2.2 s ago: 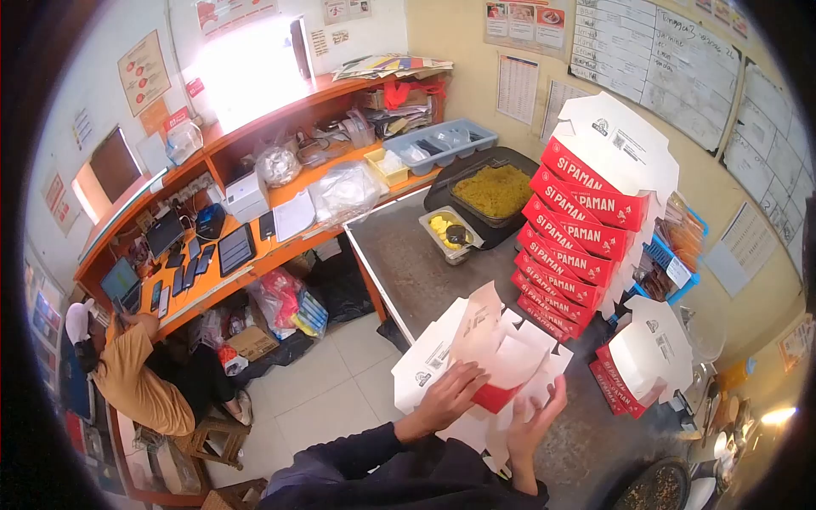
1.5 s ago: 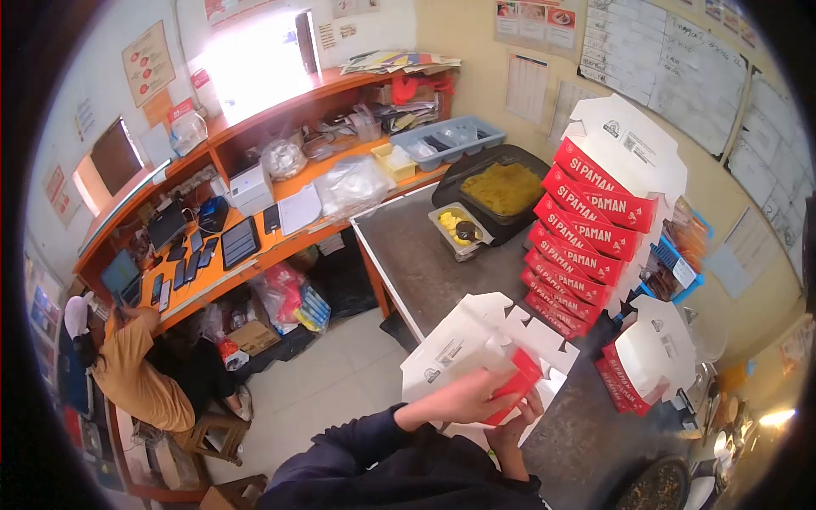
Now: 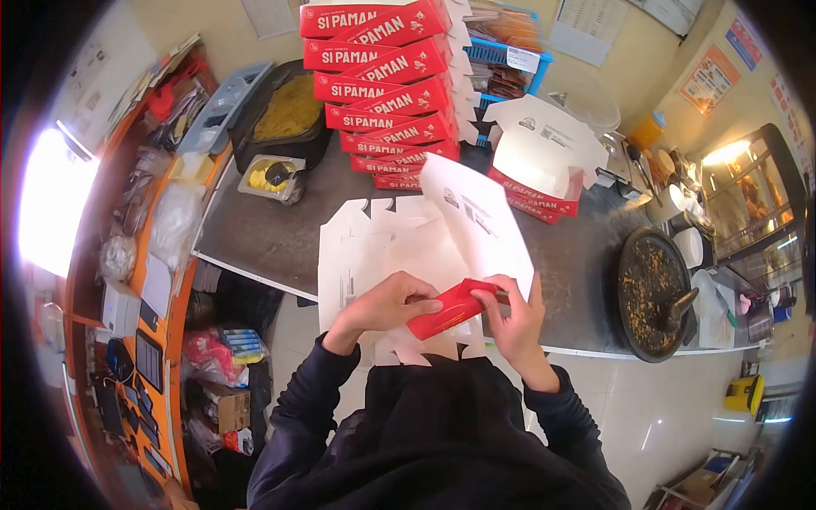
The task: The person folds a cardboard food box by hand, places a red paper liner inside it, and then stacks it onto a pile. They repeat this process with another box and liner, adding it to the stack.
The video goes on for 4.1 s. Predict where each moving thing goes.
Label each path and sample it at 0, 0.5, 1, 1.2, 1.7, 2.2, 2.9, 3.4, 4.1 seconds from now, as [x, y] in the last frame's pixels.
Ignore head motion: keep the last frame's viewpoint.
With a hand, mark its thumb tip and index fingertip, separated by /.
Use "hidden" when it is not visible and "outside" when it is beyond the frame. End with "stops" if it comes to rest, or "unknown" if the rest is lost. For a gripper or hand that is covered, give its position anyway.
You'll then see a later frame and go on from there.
red and white cardboard food box: [465, 270] [445, 284] [437, 270] [446, 267] [465, 251] [580, 160] [548, 151] stops
red and white cardboard food box: [372, 261] [372, 261] [372, 261] [372, 261] [372, 261] [372, 261] [372, 261] [434, 273] [421, 265]
left hand: [439, 311]/[439, 307] [437, 304]/[442, 298] [417, 286]/[423, 273] [416, 277]/[422, 265] [464, 291]/[470, 264] [466, 339]/[467, 313] [433, 357]/[437, 326] [419, 312]/[419, 312] [402, 312]/[396, 299]
right hand: [479, 293]/[487, 279] [462, 298]/[465, 281] [458, 287]/[462, 281] [468, 281]/[473, 283] [486, 279]/[485, 275] [620, 199]/[623, 176] [438, 374]/[426, 380] [495, 318]/[493, 313] [452, 279]/[454, 275]

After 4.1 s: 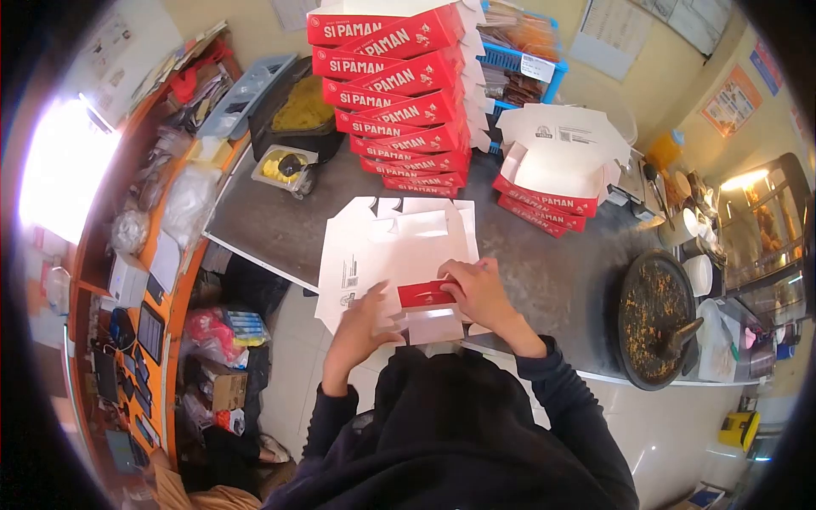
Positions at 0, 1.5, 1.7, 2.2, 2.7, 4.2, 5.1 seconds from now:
red and white cardboard food box: [405, 270] [405, 283] [431, 272] [447, 264] [458, 253] [585, 129] [555, 153]
red and white cardboard food box: hidden [365, 247] [365, 247] [365, 247] [365, 247] [365, 247] [442, 257]
left hand: [393, 312]/[389, 299] [414, 291]/[420, 283] [426, 301]/[427, 305] [444, 303]/[452, 310] [447, 300]/[441, 299] [453, 341]/[457, 307] [417, 294]/[419, 293]
right hand: [445, 285]/[447, 281] [416, 332]/[434, 277] [458, 295]/[455, 273] [469, 284]/[467, 255] [476, 288]/[476, 262] [615, 168]/[615, 153] [484, 310]/[475, 287]

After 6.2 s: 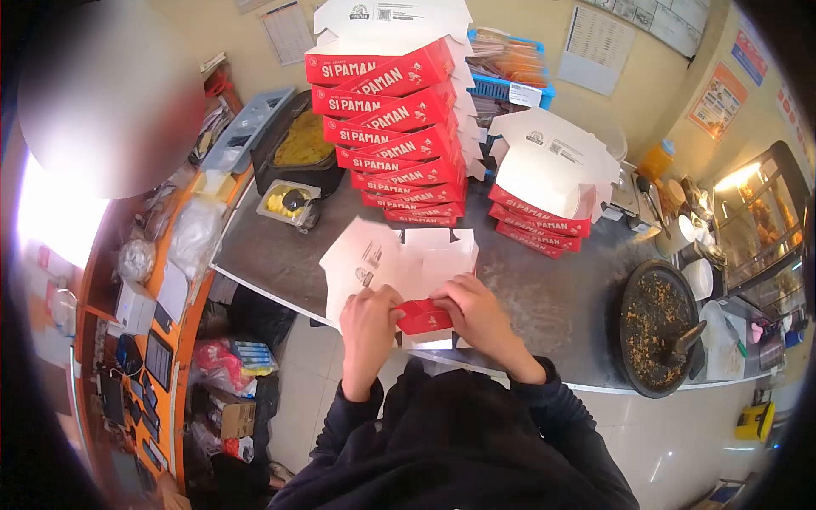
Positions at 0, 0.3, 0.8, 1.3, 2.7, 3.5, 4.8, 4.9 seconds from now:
red and white cardboard food box: [405, 278] [421, 269] [426, 266] [430, 300] [435, 286] [581, 175] [554, 167] [554, 167]
stack of flat white box blanks: [414, 283] [414, 283] [414, 283] [414, 283] [414, 283] [414, 283] [402, 292] [401, 298]
left hand: [401, 308]/[395, 303] [425, 323]/[428, 293] [415, 351]/[407, 318] [429, 331]/[429, 333] [421, 317]/[432, 292] [466, 353]/[466, 309] [340, 299]/[330, 291] [341, 304]/[330, 296]
right hand: [441, 302]/[439, 297] [438, 309]/[441, 296] [445, 312]/[469, 279] [446, 313]/[434, 290] [451, 303]/[459, 298] [617, 222]/[623, 209] [462, 294]/[479, 278] [464, 305]/[481, 288]

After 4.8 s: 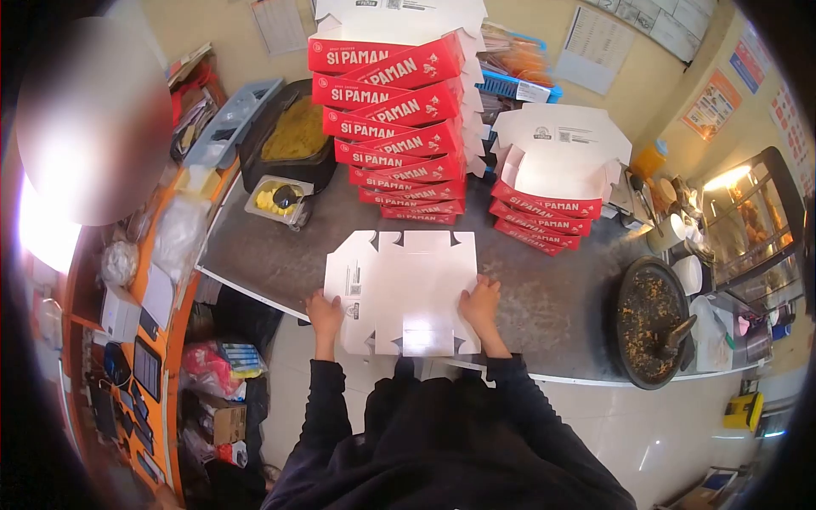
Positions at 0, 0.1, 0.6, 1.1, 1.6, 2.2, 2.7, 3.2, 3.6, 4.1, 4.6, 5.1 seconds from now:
stack of flat white box blanks: [404, 293] [403, 299] [399, 303] [394, 302] [392, 312] [404, 303] [387, 302] [414, 308] [409, 298] [391, 298] [396, 319] [392, 317]
left hand: [336, 300]/[325, 293] [337, 306]/[325, 297] [338, 313]/[327, 303] [334, 306]/[325, 298] [326, 306]/[321, 304] [322, 308]/[319, 304] [314, 307]/[314, 303] [323, 309]/[318, 303] [318, 302]/[320, 289] [310, 308]/[306, 292] [335, 311]/[337, 304] [337, 316]/[334, 312]
right hand: [463, 292]/[479, 276] [465, 304]/[481, 286] [468, 311]/[481, 295] [472, 297]/[480, 287] [470, 297]/[478, 290] [464, 316]/[478, 296] [461, 325]/[474, 303] [476, 313]/[488, 297] [479, 317]/[492, 304] [474, 302]/[485, 285] [472, 311]/[478, 289] [461, 313]/[479, 293]

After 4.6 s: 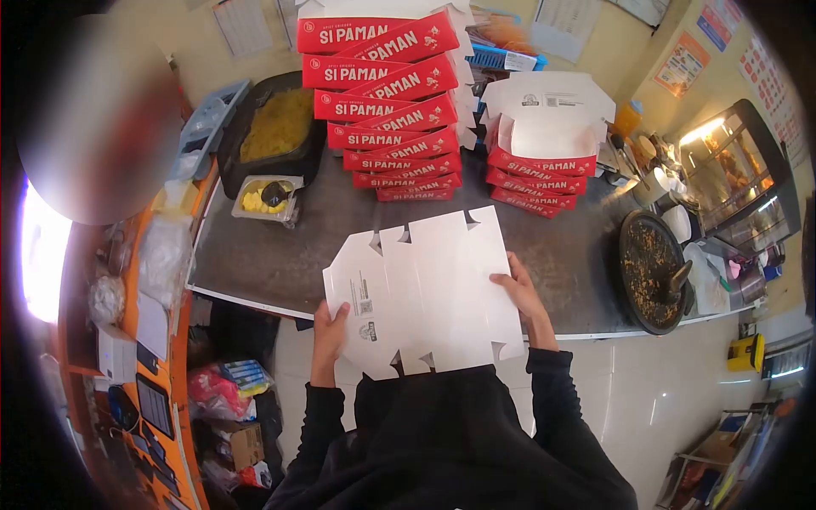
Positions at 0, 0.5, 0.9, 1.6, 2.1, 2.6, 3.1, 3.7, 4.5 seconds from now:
stack of flat white box blanks: [423, 296] [415, 299] [413, 298] [419, 293] [413, 293] [411, 287] [397, 303] [402, 300] [418, 291]
left hand: [346, 304]/[346, 297] [348, 310]/[343, 306] [347, 310]/[343, 305] [338, 317]/[320, 308] [314, 322]/[309, 308] [328, 310]/[323, 296] [345, 311]/[344, 303] [343, 309]/[339, 300] [402, 293]/[377, 265]
right hand: [490, 279]/[491, 257] [473, 285]/[488, 262] [473, 282]/[492, 259] [484, 283]/[489, 257] [503, 283]/[508, 263] [486, 289]/[495, 257] [453, 294]/[459, 254] [471, 276]/[481, 262] [413, 313]/[412, 283]

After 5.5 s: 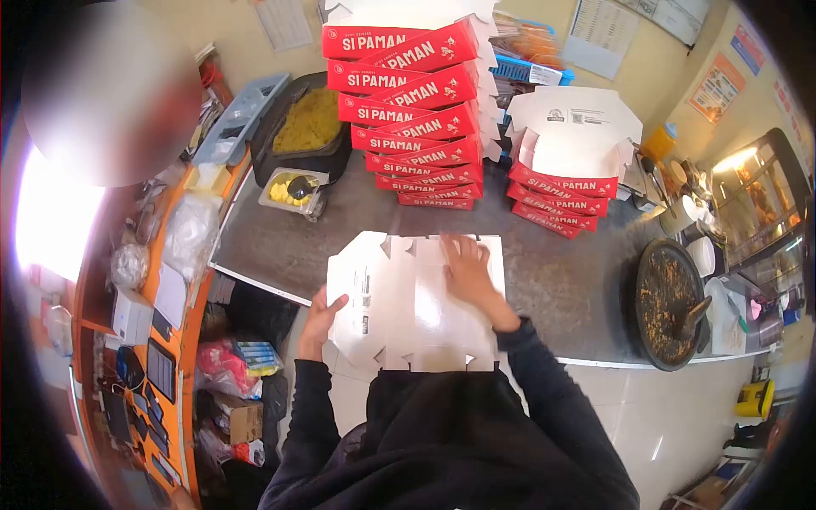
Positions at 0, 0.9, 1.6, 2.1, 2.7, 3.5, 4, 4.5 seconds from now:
left hand: [347, 297]/[345, 284] [395, 257]/[402, 239] [431, 258]/[431, 246] [425, 272]/[429, 266] [429, 259]/[433, 253] [424, 350]/[433, 336] [417, 344]/[404, 310] [392, 330]/[383, 311]
right hand: [443, 270]/[444, 235] [431, 282]/[435, 274] [462, 261]/[447, 226] [471, 255]/[471, 240] [480, 266]/[504, 248] [448, 323]/[457, 289] [444, 332]/[443, 314] [440, 339]/[432, 326]

